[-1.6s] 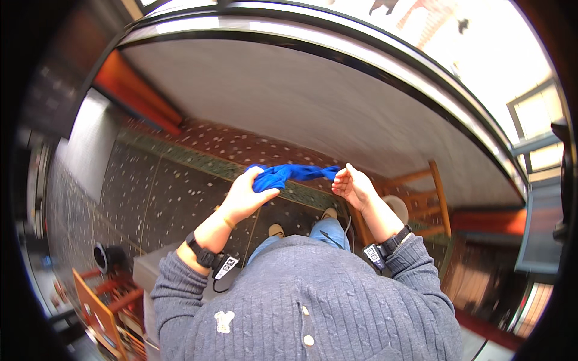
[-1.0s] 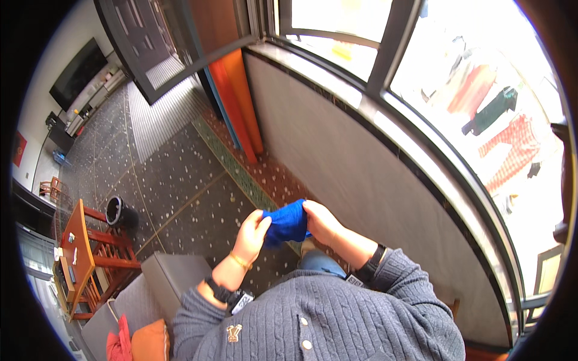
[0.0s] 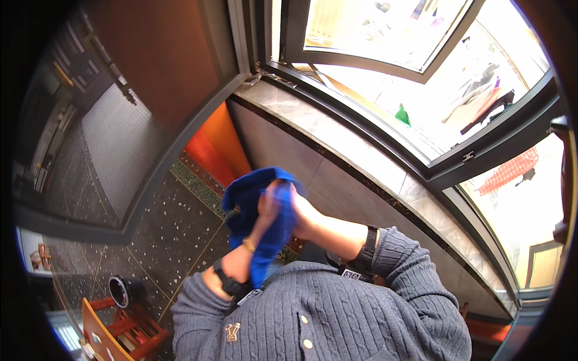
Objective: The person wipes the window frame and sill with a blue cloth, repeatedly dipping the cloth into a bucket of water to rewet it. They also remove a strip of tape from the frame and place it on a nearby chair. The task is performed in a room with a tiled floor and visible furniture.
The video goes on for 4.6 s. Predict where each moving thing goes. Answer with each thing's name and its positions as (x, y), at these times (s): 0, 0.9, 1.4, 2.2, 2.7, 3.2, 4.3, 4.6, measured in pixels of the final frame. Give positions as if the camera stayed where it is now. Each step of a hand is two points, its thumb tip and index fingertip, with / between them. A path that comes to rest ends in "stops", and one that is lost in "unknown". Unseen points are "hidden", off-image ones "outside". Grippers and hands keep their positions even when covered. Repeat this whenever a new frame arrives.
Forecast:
blue cloth: (257, 208) (380, 152) (367, 137) (398, 157) (377, 152) (353, 135) (314, 111) (358, 131)
left hand: (299, 218)/(281, 185) (287, 114)/(283, 101) (283, 119)/(281, 105) (305, 113)/(302, 83) (296, 106)/(299, 83) (298, 104)/(300, 83) (299, 105)/(284, 89) (303, 116)/(294, 98)
right hand: (279, 187)/(265, 196) (377, 147)/(384, 129) (367, 134)/(364, 119) (399, 152)/(399, 138) (377, 141)/(375, 132) (348, 126)/(347, 115) (300, 110)/(302, 100) (353, 133)/(350, 122)

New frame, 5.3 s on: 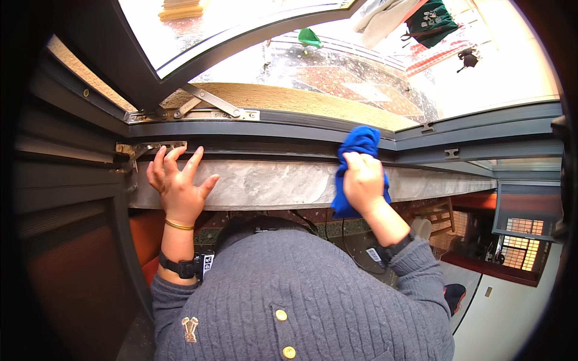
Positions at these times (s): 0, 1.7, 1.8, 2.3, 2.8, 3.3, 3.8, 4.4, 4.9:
blue cloth: (358, 167) (391, 194) (385, 186) (379, 193) (379, 193) (378, 193) (371, 192) (360, 193) (364, 198)
left hand: (219, 174)/(200, 152) (203, 167)/(197, 149) (203, 167)/(197, 149) (200, 167)/(196, 149) stops
right hand: (351, 164)/(344, 153) (405, 181)/(405, 171) (396, 178)/(397, 164) (388, 176)/(392, 158) (391, 171)/(394, 158) (390, 173)/(393, 156) (385, 174)/(388, 152) (367, 171)/(368, 152) (364, 174)/(363, 152)

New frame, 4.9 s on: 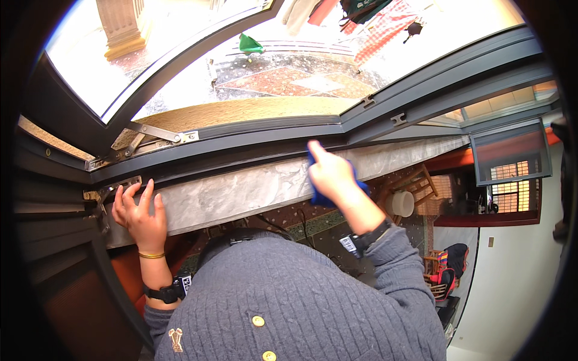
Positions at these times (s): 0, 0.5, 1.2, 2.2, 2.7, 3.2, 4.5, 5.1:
blue cloth: (325, 188) (325, 178) (322, 179) (324, 179) (321, 180) (321, 179) (322, 181) (330, 170)
left hand: (156, 197)/(150, 182) (161, 197)/(151, 179) (198, 206)/(172, 174) (148, 196)/(143, 184) (142, 192)/(140, 181) (145, 188)/(142, 177) (140, 191)/(137, 179) (125, 201)/(121, 184)
right hand: (318, 164)/(313, 143) (296, 170)/(287, 146) (327, 161)/(317, 141) (330, 161)/(319, 139) (328, 161)/(319, 140) (327, 161)/(318, 140) (325, 162)/(319, 141) (318, 174)/(312, 154)

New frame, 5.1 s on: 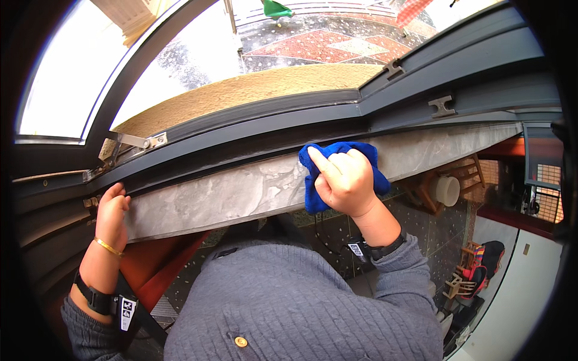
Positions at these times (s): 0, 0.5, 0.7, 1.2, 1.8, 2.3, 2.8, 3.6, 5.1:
blue cloth: (339, 170) (339, 169) (339, 168) (333, 172) (330, 178) stops
long black tape strip: (244, 151) (244, 151) (244, 151) (244, 151) (244, 151) (244, 151) (244, 151) (236, 139) (192, 138)
left hand: (123, 202)/(122, 183) (126, 195)/(123, 191) (128, 195)/(126, 185) (130, 199)/(128, 186) (165, 198)/(164, 194) (163, 200)/(129, 186) (141, 187)/(135, 182) (141, 182)/(136, 172) (106, 174)/(103, 175)
right hand: (323, 172)/(313, 147) (325, 174)/(315, 149) (325, 174)/(314, 149) (330, 175)/(319, 150) (339, 174)/(324, 149) (343, 171)/(328, 144) (341, 169)/(328, 143) (340, 166)/(324, 140) (337, 163)/(322, 138)

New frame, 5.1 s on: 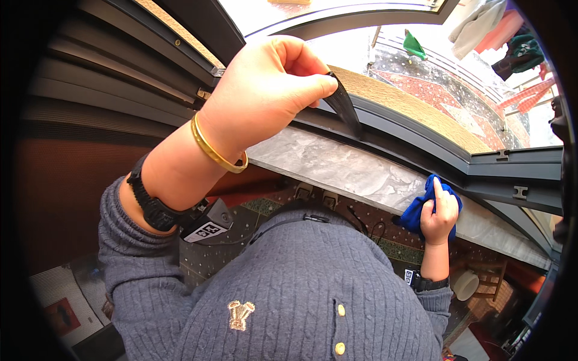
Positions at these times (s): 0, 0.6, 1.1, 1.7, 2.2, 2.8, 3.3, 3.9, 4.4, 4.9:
blue cloth: (423, 208) (419, 210) (408, 199) (410, 203) (412, 204) (420, 200) (459, 208) (456, 247) (401, 321) (388, 323)
long black tape strip: (349, 114) (394, 109) (460, 113) (490, 128) (497, 137) (502, 133) (553, 128) (543, 187) (456, 255) (428, 290)
left hand: (332, 85)/(325, 84) (422, 73)/(403, 69) (523, 123)/(502, 103) (516, 101)/(494, 82) (506, 80)/(485, 62) outside unknown
right hand: (434, 200)/(436, 176) (418, 188)/(429, 180) (414, 153)/(424, 153) (429, 155)/(432, 152) (438, 156)/(436, 151) (449, 149)/(452, 160) (499, 174)/(500, 186) (493, 228)/(492, 232) (432, 307)/(435, 307) (409, 318)/(409, 317)

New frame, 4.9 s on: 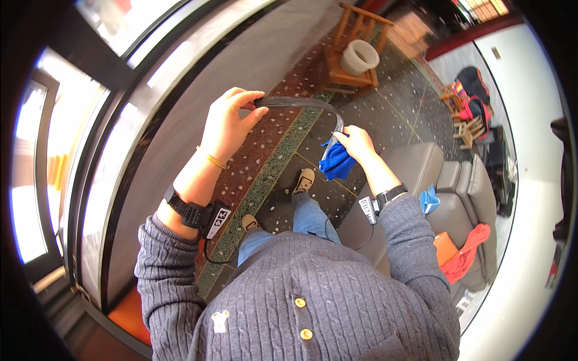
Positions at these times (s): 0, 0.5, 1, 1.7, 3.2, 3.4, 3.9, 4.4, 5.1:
blue cloth: (336, 162) (387, 148) (401, 134) (411, 105) (347, 64) (341, 76) (352, 72) (365, 71) (376, 62)
long black tape strip: (316, 104) (345, 91) (358, 44) (358, 32) (345, 53) stops
left hand: (262, 110)/(261, 94) (373, 70)/(368, 66) (377, 25)/(371, 24) (371, 11)/(368, 15) (315, 96)/(303, 95) (319, 119)/(308, 118) (343, 86)/(335, 86) (355, 69)/(350, 72) (356, 57)/(352, 59)
right hand: (335, 134)/(339, 133) (390, 132)/(391, 135) (412, 127)/(411, 131) (420, 98)/(419, 102) (356, 71)/(348, 64) (346, 80)/(341, 76) (353, 69)/(353, 70) (368, 67)/(365, 70) (382, 59)/(378, 63)

